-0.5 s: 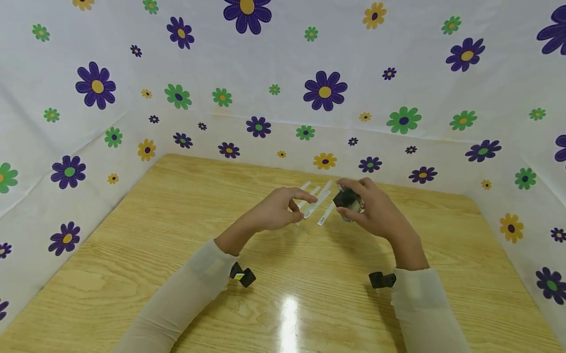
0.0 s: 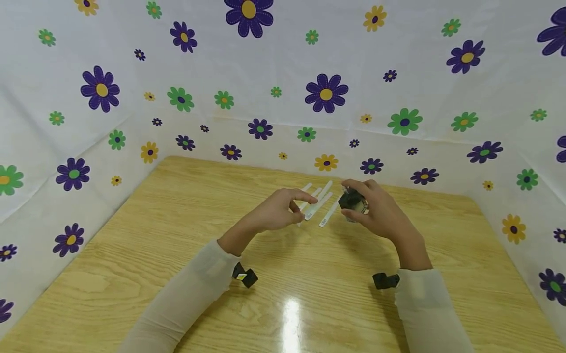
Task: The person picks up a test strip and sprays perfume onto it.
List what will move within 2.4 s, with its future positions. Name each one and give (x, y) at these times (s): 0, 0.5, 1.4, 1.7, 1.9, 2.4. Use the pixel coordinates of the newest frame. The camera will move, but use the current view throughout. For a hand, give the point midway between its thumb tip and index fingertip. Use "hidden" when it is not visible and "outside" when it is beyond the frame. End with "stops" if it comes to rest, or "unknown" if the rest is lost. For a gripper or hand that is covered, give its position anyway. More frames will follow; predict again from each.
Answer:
dark perfume bottle: (352, 203) (367, 205) (395, 206) (404, 204) stops
white paper test strip: (330, 213) (330, 213) (338, 209) (345, 210) stops
left hand: (312, 208) (315, 208) (335, 211) (342, 212) (345, 214) (347, 217)
right hand: (342, 197) (357, 200) (391, 201) (400, 200) stops

